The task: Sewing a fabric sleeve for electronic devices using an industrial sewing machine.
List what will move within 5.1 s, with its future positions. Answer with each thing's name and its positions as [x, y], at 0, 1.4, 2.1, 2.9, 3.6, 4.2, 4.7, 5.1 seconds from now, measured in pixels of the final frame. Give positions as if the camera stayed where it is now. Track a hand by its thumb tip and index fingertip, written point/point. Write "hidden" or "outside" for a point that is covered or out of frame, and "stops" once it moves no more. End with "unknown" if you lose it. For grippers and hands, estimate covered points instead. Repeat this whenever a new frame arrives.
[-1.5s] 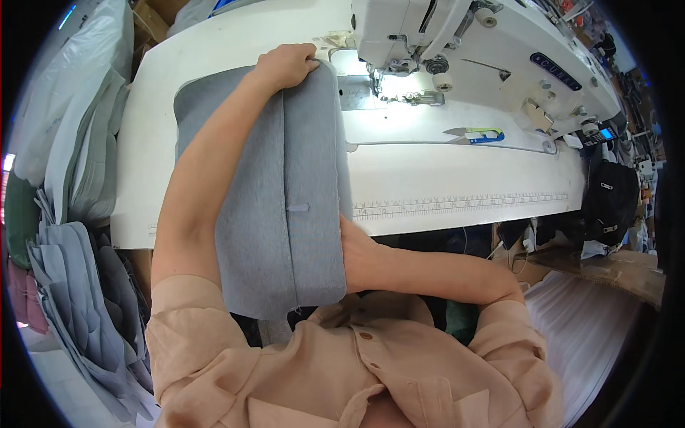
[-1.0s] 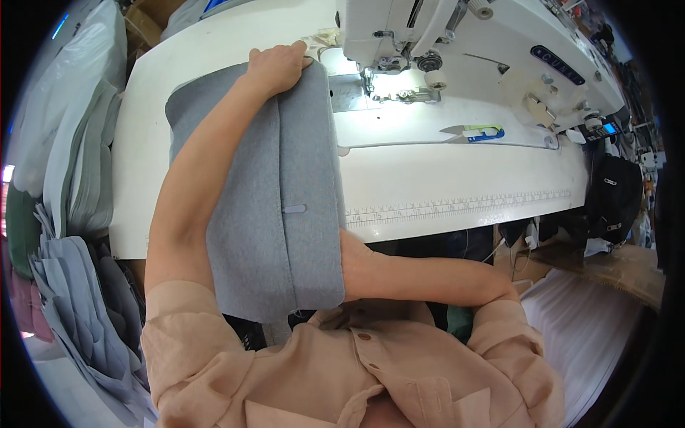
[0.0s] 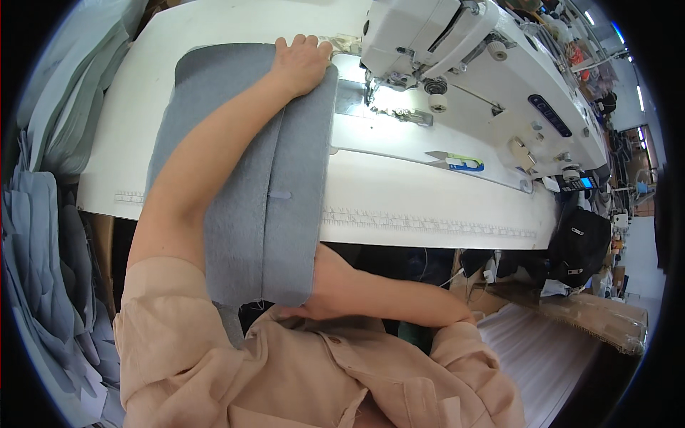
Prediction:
gray fabric sleeve: [248, 166] [273, 185] [264, 209] [271, 221] [271, 227] [270, 222] [274, 216] [278, 156]
left hand: [324, 62]/[319, 53] [355, 74]/[344, 60] [295, 290]/[327, 274] [302, 300]/[317, 294] [310, 321]/[324, 313] [319, 330]/[316, 325] [323, 333]/[321, 326] [339, 266]/[336, 264]
right hand: [284, 308]/[263, 281] [365, 171]/[370, 149] [328, 276]/[320, 266] [336, 288]/[327, 285] [341, 241]/[337, 243] [351, 225]/[370, 178] [362, 229]/[367, 176] [367, 182]/[373, 136]

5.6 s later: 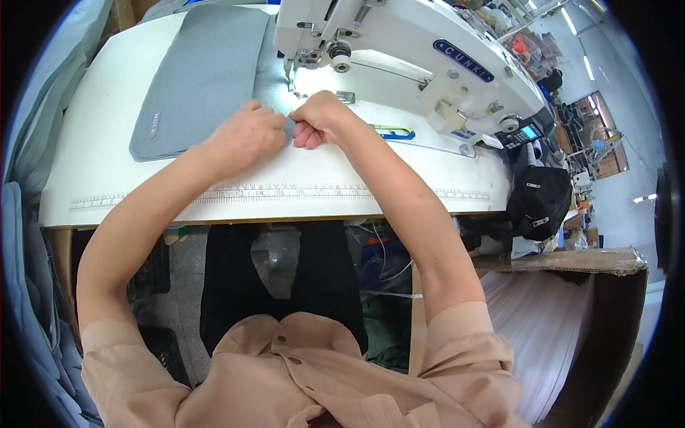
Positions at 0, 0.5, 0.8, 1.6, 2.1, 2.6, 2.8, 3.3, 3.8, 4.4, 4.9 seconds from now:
gray fabric sleeve: [214, 80] [215, 54] [212, 54] [203, 72] [180, 107] [174, 111] [175, 109] [172, 136] [186, 141] [203, 149] [203, 148]
left hand: [267, 146]/[271, 146] [270, 108]/[281, 103] [269, 104]/[281, 99] [273, 101]/[272, 98] [287, 112]/[286, 104] [269, 102]/[269, 100] [264, 109]/[267, 103] [273, 116]/[276, 109] [285, 94]/[284, 88] [261, 201]/[269, 189] [259, 201]/[265, 197]
right hand: [292, 117]/[295, 128] [297, 112]/[298, 117] [297, 113]/[298, 115] [298, 111]/[298, 113] [297, 112]/[297, 114] [301, 114]/[298, 108] [289, 132]/[288, 119] [289, 130]/[290, 120] [296, 150]/[301, 136] [304, 203]/[295, 190] [304, 201]/[296, 188]

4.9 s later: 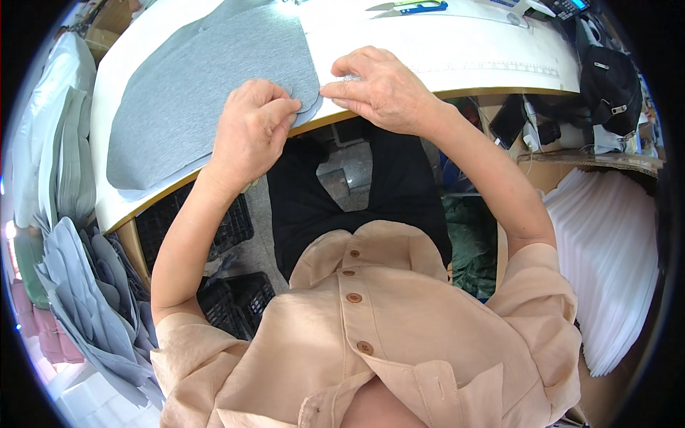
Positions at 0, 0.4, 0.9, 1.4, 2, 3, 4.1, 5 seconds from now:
gray fabric sleeve: [209, 88] [208, 88] [214, 85] [222, 75] [231, 67] [200, 98] [195, 93] [205, 83]
left hand: [287, 113]/[293, 107] [287, 122]/[295, 110] [287, 119]/[292, 109] [281, 116]/[286, 108] [273, 119]/[283, 109] [293, 122]/[296, 112] [284, 112]/[291, 101] [278, 114]/[287, 105]
right hand: [339, 99]/[327, 89] [336, 100]/[328, 93] [337, 111]/[333, 105] [333, 110]/[328, 99] [330, 120]/[316, 99] [339, 105]/[329, 94] [308, 61]/[302, 66] [294, 53]/[294, 57]

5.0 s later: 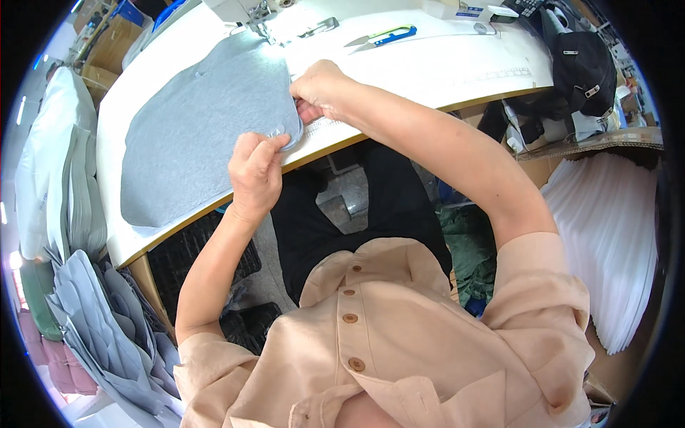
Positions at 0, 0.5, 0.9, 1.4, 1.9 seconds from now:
gray fabric sleeve: [209, 126] [199, 134] [196, 132] [181, 90] [178, 84]
left hand: [276, 151]/[283, 143] [281, 155]/[289, 146] [289, 151]/[287, 151] [269, 83]/[269, 83] [263, 67]/[269, 59]
right hand: [285, 93]/[285, 96] [291, 97]/[295, 102] [298, 97]/[301, 96] [279, 58]/[287, 57] [286, 57]/[291, 59]

